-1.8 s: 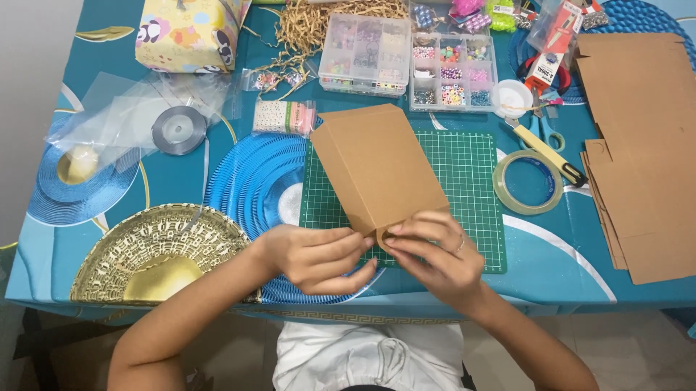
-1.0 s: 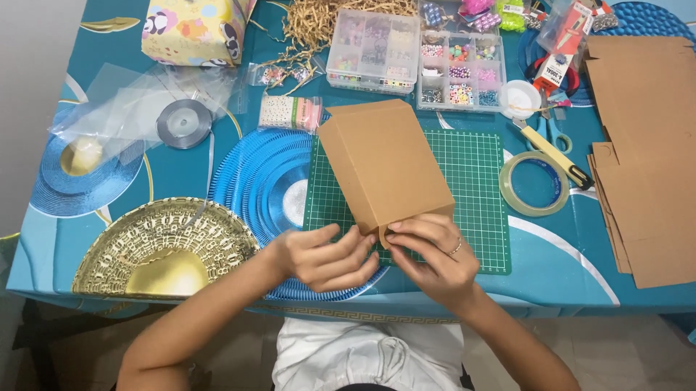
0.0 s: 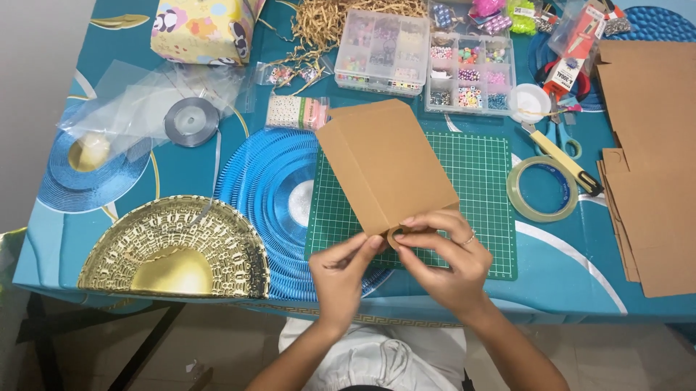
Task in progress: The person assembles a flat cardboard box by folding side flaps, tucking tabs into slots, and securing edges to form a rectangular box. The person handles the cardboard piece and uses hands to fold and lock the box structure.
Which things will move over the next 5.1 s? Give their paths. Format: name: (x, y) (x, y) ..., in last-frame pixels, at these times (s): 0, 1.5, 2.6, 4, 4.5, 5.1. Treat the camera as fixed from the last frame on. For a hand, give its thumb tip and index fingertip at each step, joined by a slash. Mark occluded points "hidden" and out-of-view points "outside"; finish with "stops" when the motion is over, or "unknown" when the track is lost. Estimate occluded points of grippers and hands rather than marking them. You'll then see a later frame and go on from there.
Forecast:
brown cardboard box: (387, 167) (369, 179) (359, 193) (350, 195) (353, 203) (388, 198)
left hand: (379, 241)/(381, 226) (375, 271)/(369, 241) (396, 296)/(379, 254) (380, 290)/(386, 273) (375, 309)/(380, 278) (351, 236)/(376, 223)
right hand: (395, 239)/(400, 238) (388, 254)/(388, 249) (396, 251)/(388, 255) (384, 266)/(383, 266) (402, 252)/(386, 241) (466, 175)/(453, 145)

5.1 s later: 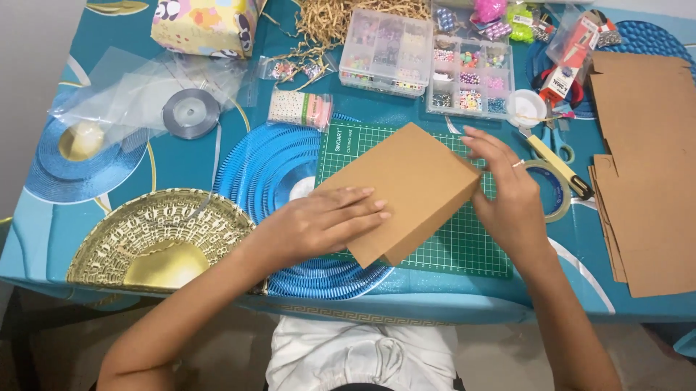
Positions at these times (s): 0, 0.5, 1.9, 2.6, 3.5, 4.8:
brown cardboard box: (397, 193) (409, 185) (415, 181) (418, 182) (409, 170) (405, 169)
left hand: (360, 230)/(386, 218) (382, 218)/(406, 209) (415, 247)/(419, 243) (420, 257)/(420, 253) (415, 242)/(417, 239) (405, 231)/(412, 224)
right hand: (471, 174)/(462, 144) (418, 244)/(412, 272) (437, 238)/(437, 252) (436, 252)/(464, 247) (427, 239)/(434, 230) (425, 231)/(421, 226)

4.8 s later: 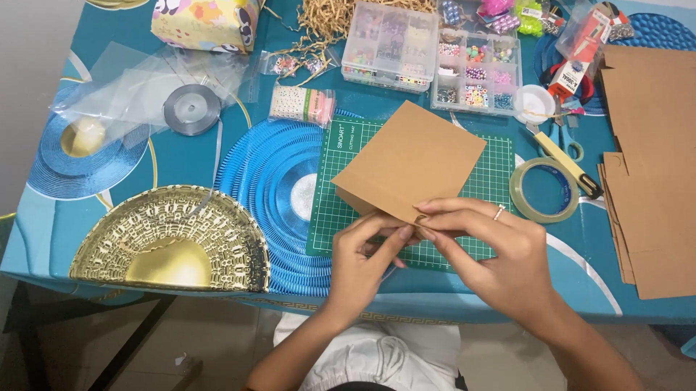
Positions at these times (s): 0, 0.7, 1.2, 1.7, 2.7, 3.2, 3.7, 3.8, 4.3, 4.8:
brown cardboard box: (408, 168) (404, 173) (408, 169) (406, 174) (391, 181) (391, 188) (395, 194) (395, 194) (390, 187) (388, 186)
left hand: (407, 231)/(415, 223) (396, 232)/(403, 230) (400, 240)/(404, 235) (392, 241)/(398, 236) (391, 270)/(358, 232) (366, 296)/(353, 269) (364, 260)/(370, 261) (366, 266)/(369, 260) (366, 258)/(364, 252) (372, 259)/(375, 261)
right hand: (428, 231)/(423, 227) (412, 223)/(418, 232) (418, 228)/(423, 238) (415, 242)/(407, 244) (407, 250)/(404, 250) (390, 262)/(390, 268) (391, 259)/(390, 276) (395, 258)/(396, 272) (392, 253)/(392, 270) (393, 246)/(391, 264)

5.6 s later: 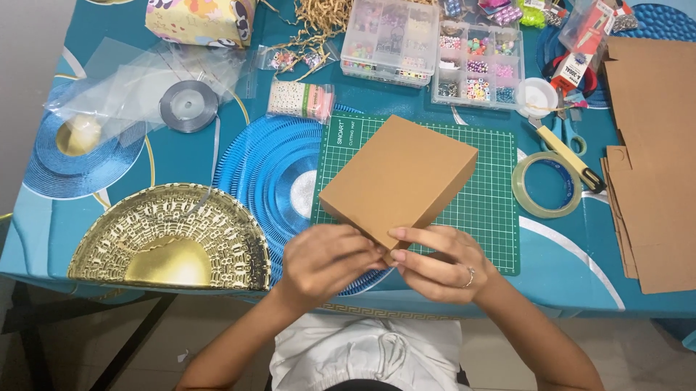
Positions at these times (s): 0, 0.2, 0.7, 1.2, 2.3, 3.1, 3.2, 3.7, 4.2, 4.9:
brown cardboard box: (398, 182) (396, 183) (387, 158) (386, 156) (389, 159) (390, 170) (389, 170) (390, 172) (386, 173) (396, 173)
left hand: (380, 257)/(379, 253) (384, 257)/(377, 218) (377, 237)/(388, 181) (374, 228)/(394, 200) (379, 234)/(402, 203) (379, 242)/(376, 244) (378, 240)/(378, 242) (381, 243)/(373, 250) (385, 245)/(380, 251) (381, 240)/(369, 247)
right hand: (395, 251)/(399, 271) (392, 251)/(397, 273) (423, 247)/(426, 232) (395, 234)/(398, 217) (390, 247)/(380, 200) (405, 233)/(389, 241) (405, 235)/(387, 236) (408, 237)/(384, 243) (415, 237)/(397, 229) (401, 242)/(388, 226)

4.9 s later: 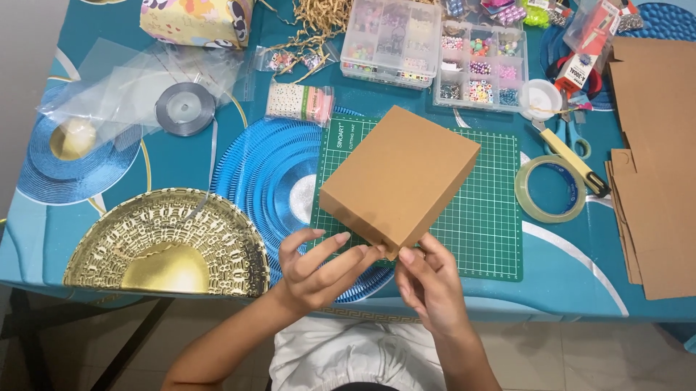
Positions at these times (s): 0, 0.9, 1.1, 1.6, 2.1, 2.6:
brown cardboard box: (399, 178) (416, 190) (414, 193) (408, 199) (399, 210) (398, 195)
left hand: (383, 247)/(372, 255) (390, 256)/(386, 257) (385, 258)/(384, 250) (380, 264)/(395, 247) (353, 282)/(373, 251) (349, 248)/(367, 195)
right hand: (404, 249)/(390, 231) (409, 262)/(398, 263) (404, 263)/(392, 262) (445, 270)/(418, 294) (458, 253)/(451, 216) (456, 266)/(442, 223)

